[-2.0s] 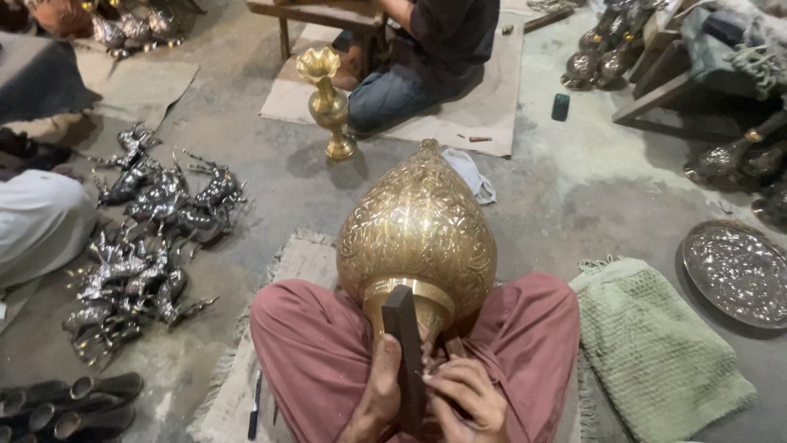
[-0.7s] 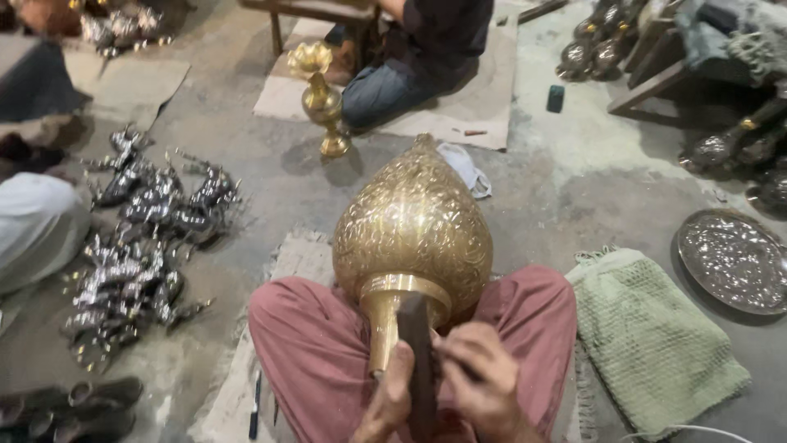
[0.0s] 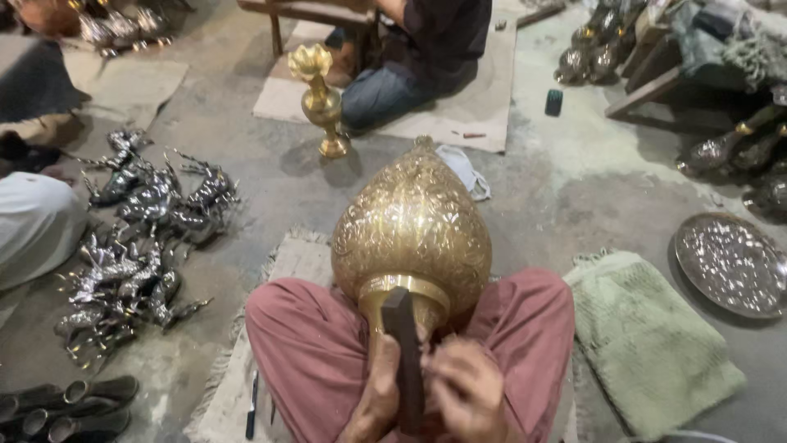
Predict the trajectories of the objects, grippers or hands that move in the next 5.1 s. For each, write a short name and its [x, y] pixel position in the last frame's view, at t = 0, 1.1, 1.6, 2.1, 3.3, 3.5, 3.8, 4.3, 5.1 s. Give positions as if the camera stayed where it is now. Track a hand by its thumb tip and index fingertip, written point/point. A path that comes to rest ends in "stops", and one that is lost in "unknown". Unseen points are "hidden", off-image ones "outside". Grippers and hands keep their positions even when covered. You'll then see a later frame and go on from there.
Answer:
small metal engraving chisel: [448, 384] [440, 391] [453, 355] [458, 352] [454, 373] [456, 372] [442, 392] [455, 356] [456, 342]
left hand: [396, 360]/[425, 349] [383, 335]/[414, 335] [397, 337]/[419, 340] [400, 345]/[423, 342] [393, 340]/[422, 338] [400, 339]/[428, 344] [387, 343]/[417, 338] [399, 343]/[423, 342] [401, 341]/[427, 342]
right hand: [438, 373]/[432, 356] [431, 370]/[431, 356] [435, 359]/[432, 347] [439, 358]/[439, 345] [438, 368]/[439, 357] [440, 370]/[441, 356] [432, 370]/[432, 357] [438, 361]/[436, 348] [442, 354]/[439, 341]

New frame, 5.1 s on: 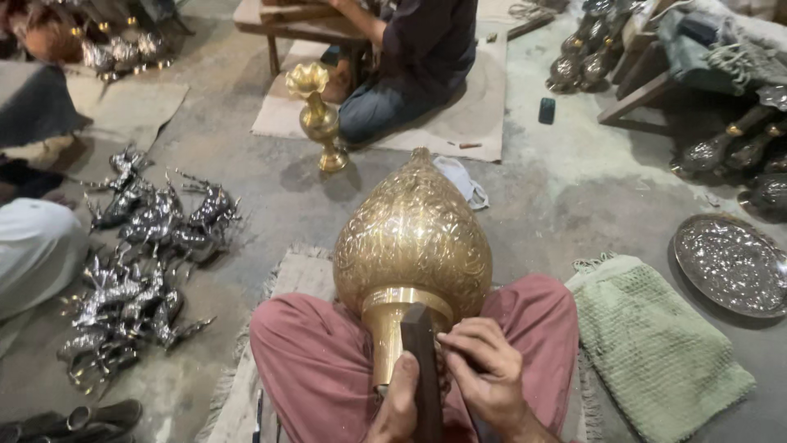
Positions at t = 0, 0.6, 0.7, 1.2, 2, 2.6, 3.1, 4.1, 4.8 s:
dark rectangular sharpening stone: [423, 375] [408, 370] [420, 378] [422, 378] [413, 368] [414, 376] [422, 374] [412, 375] [405, 370]
small metal engraving chisel: [461, 353] [449, 408] [461, 380] [461, 364] [455, 384] [455, 386] [461, 358] [452, 394] [448, 409]
left hand: [405, 353]/[432, 354] [389, 351]/[422, 349] [404, 356]/[431, 356] [402, 358]/[429, 350] [395, 351]/[424, 350] [394, 353]/[423, 353] [400, 353]/[428, 352] [397, 352]/[420, 350] [384, 350]/[419, 351]
right hand: [448, 366]/[444, 353] [436, 386]/[437, 371] [442, 383]/[441, 367] [446, 374]/[442, 360] [440, 379]/[439, 364] [441, 381]/[440, 367] [443, 370]/[443, 355] [441, 388]/[438, 370] [435, 390]/[436, 375]

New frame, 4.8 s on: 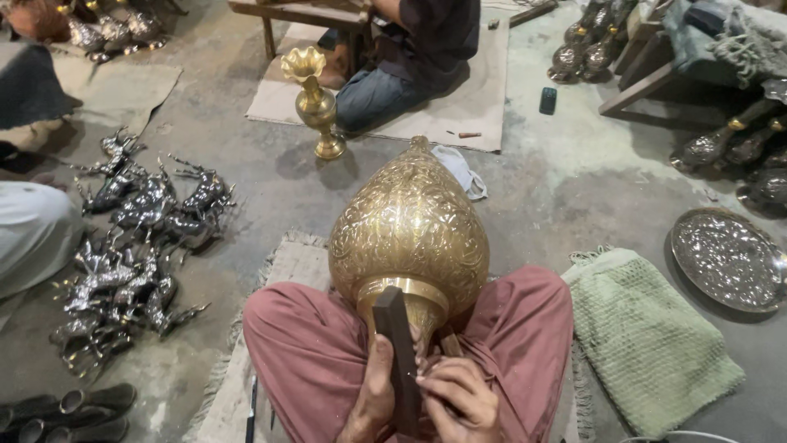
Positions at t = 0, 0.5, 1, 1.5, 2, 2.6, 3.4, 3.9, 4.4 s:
small metal engraving chisel: [441, 399] [452, 370] [454, 354] [439, 396] [445, 387] [449, 372] [449, 382] [442, 396] [455, 357]
left hand: [378, 339]/[414, 341] [395, 344]/[419, 341] [395, 341]/[405, 331] [374, 339]/[410, 336] [385, 339]/[412, 343] [388, 339]/[416, 338] [386, 342]/[420, 344] [383, 342]/[414, 341] [397, 346]/[420, 347]
right hand: [429, 379]/[430, 364] [435, 370]/[432, 355] [435, 361]/[436, 348] [429, 380]/[426, 363] [432, 373]/[430, 360] [433, 371]/[432, 354] [434, 372]/[431, 357] [433, 378]/[433, 364] [436, 366]/[433, 349]

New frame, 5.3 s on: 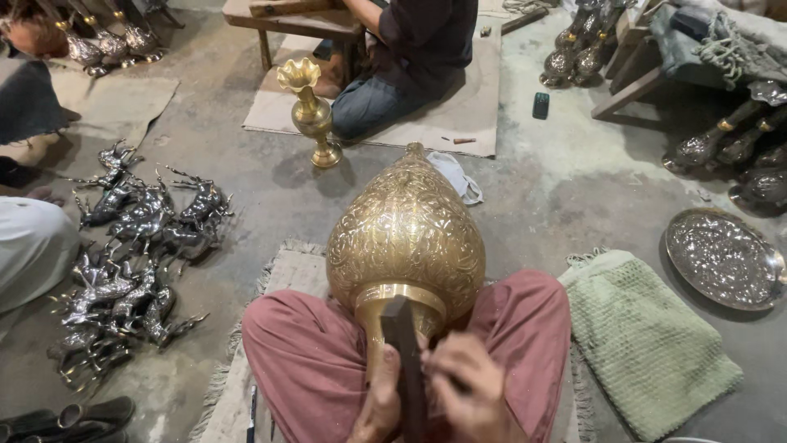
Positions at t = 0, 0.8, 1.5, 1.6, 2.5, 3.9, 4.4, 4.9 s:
small metal engraving chisel: [449, 378] [448, 393] [455, 365] [442, 398] [446, 384] [444, 390] [440, 404] [451, 365]

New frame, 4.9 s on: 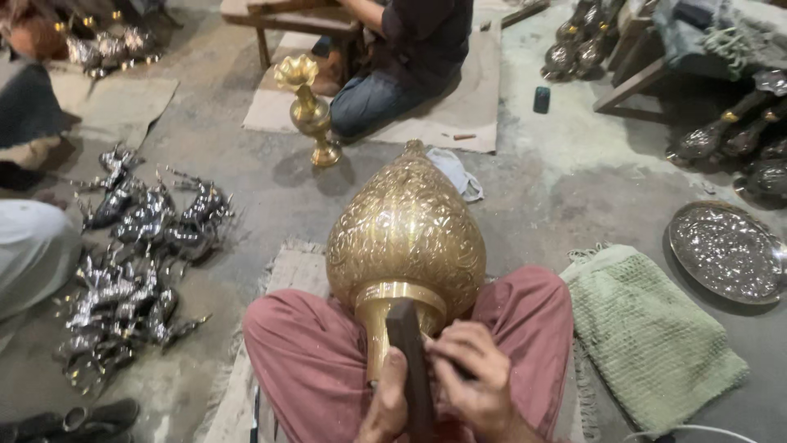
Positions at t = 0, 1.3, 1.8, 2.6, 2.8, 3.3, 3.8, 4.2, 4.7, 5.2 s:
dark rectangular sharpening stone: [412, 368] [410, 365] [398, 361] [405, 366] [416, 366] [402, 362] [406, 367] [410, 366] [406, 362] [394, 359]
small metal engraving chisel: [453, 363] [452, 375] [440, 398] [447, 390] [458, 347] [445, 393] [450, 375] [451, 359] [448, 360] [438, 395]
left hand: [391, 348]/[419, 343] [391, 348]/[420, 346] [382, 347]/[413, 342] [387, 347]/[418, 342] [399, 349]/[430, 345] [382, 344]/[411, 338] [385, 344]/[415, 346] [383, 344]/[411, 333] [378, 340]/[405, 330] [374, 340]/[408, 335]
right hand: [434, 369]/[431, 357] [433, 370]/[432, 357] [430, 379]/[429, 363] [436, 372]/[431, 356] [436, 350]/[436, 334] [433, 370]/[431, 355] [431, 369]/[432, 356] [435, 367]/[431, 350] [430, 361]/[429, 350] [425, 374]/[423, 357]

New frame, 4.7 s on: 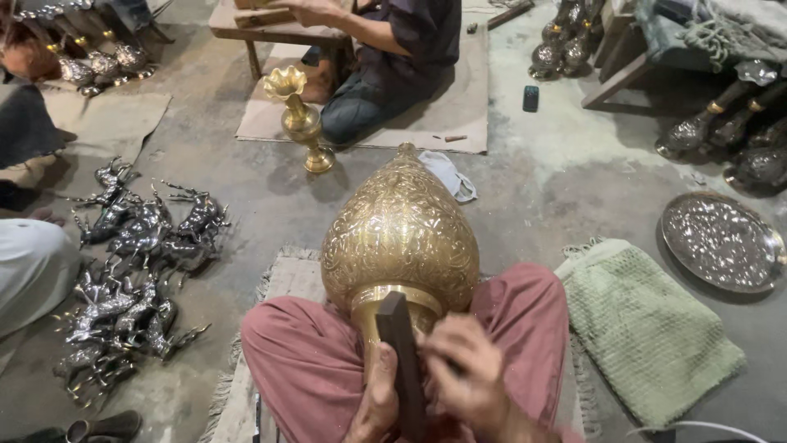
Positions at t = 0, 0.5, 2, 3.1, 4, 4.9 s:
dark rectangular sharpening stone: [403, 363] [391, 361] [386, 355] [406, 357] [391, 352] [406, 369]
small metal engraving chisel: [444, 359] [434, 394] [433, 403] [468, 371] [448, 408] [445, 380]
left hand: [375, 342]/[402, 332] [371, 343]/[405, 336] [364, 335]/[400, 326] [441, 369]/[424, 329] [347, 336]/[402, 319] [374, 350]/[416, 333]
right hand: [426, 361]/[424, 349] [422, 374]/[419, 357] [421, 389]/[420, 374] [457, 378]/[455, 366] [430, 390]/[424, 370] [427, 376]/[426, 366]

